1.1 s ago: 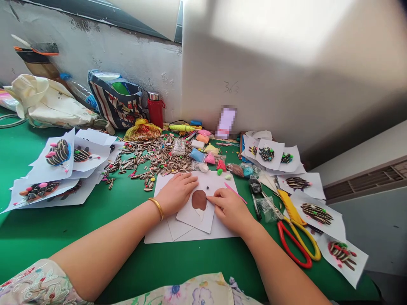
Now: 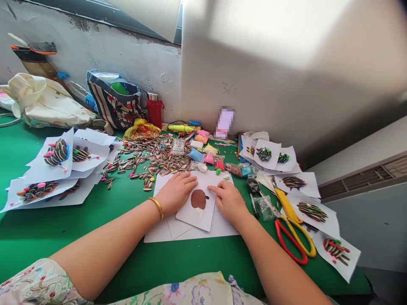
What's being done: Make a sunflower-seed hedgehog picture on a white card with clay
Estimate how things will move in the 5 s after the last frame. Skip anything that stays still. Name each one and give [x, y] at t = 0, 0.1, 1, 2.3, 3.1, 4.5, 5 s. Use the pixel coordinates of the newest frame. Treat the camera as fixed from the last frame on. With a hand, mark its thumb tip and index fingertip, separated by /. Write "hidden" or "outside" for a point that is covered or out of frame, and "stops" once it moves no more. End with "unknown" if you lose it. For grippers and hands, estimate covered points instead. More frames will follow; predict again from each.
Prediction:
small dark clay piece: [208, 187] [208, 188] [208, 201] stops
right hand: [219, 195]/[208, 187] [219, 195]/[207, 188] [212, 203]/[207, 203] [215, 207]/[205, 203] [216, 205]/[206, 200] [232, 189]/[232, 186] [234, 189]/[233, 188]

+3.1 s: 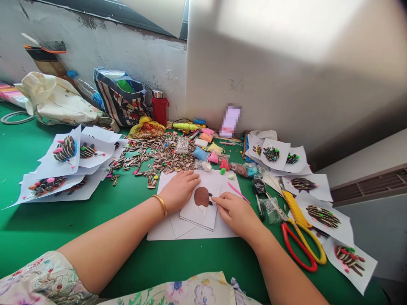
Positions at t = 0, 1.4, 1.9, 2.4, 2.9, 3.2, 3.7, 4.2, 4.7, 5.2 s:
pink plastic sculpting tool: [238, 192] [236, 189] [232, 191] [229, 194] [228, 195] [230, 189] [216, 193] [218, 191] [216, 196] [217, 198]
left hand: [194, 186]/[202, 182] [192, 186]/[201, 182] [198, 187]/[203, 186] [207, 208]/[211, 194] [203, 203]/[213, 194] [207, 209]/[213, 197] [207, 210]/[212, 197] [207, 210]/[213, 195] [208, 211]/[211, 194] [205, 209]/[211, 198]
right hand: [220, 205]/[209, 199] [236, 189]/[236, 186] [239, 189]/[237, 188] [235, 184]/[230, 184] [229, 194]/[230, 195] [232, 190]/[233, 195] [218, 195]/[215, 195] [223, 192]/[219, 193] [218, 197]/[219, 200] [220, 198]/[218, 202]

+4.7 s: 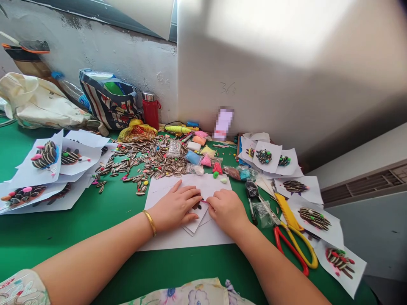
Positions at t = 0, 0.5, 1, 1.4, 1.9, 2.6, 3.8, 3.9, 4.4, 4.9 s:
left hand: [199, 218]/[203, 200] [196, 217]/[202, 205] [194, 237]/[205, 211] [195, 234]/[204, 205] [195, 234]/[204, 205] [195, 234]/[205, 202] [196, 233]/[204, 200] [196, 231]/[204, 199] [193, 212]/[203, 199] unknown

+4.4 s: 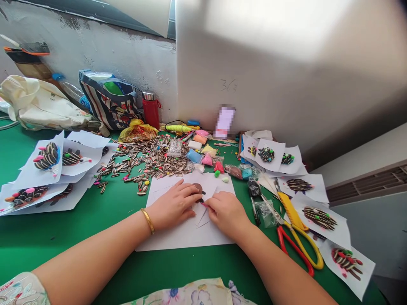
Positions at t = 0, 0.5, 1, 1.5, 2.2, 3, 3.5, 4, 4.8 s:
pink plastic sculpting tool: [205, 204] [204, 202] [205, 201] [207, 199] [208, 199] [204, 204] [209, 200] [209, 192] [210, 192]
right hand: [209, 205]/[206, 207] [209, 205]/[208, 207] [211, 203]/[207, 204] [214, 202]/[209, 201] [213, 201]/[209, 201] [210, 206]/[206, 206] [214, 200]/[208, 199] [213, 194]/[209, 192] [213, 193]/[209, 192]

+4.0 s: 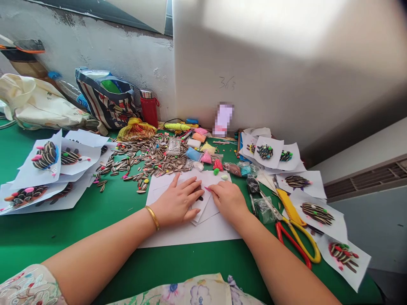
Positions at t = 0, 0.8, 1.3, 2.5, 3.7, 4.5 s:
pink plastic sculpting tool: [209, 190] [210, 190] [205, 191] [204, 193] [204, 200] [217, 189]
left hand: [200, 210]/[205, 192] [203, 209]/[207, 192] [200, 203]/[204, 192] [200, 206]/[203, 193] [197, 212]/[204, 199] [199, 216]/[205, 202]
right hand: [213, 191]/[208, 189] [212, 191]/[208, 189] [212, 191]/[206, 190] [208, 193]/[206, 194] [211, 200]/[206, 202] [224, 191]/[218, 190]

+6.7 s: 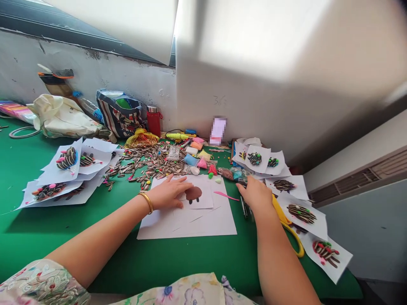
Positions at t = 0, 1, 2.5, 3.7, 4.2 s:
small bag of black clay: [244, 183] [200, 192] stops
left hand: [183, 205]/[195, 190] [192, 194]/[196, 191] [192, 197]/[189, 201] [190, 190]/[194, 190] [190, 189]/[191, 192]
right hand: [241, 183]/[247, 182] [201, 196]/[195, 184] stops

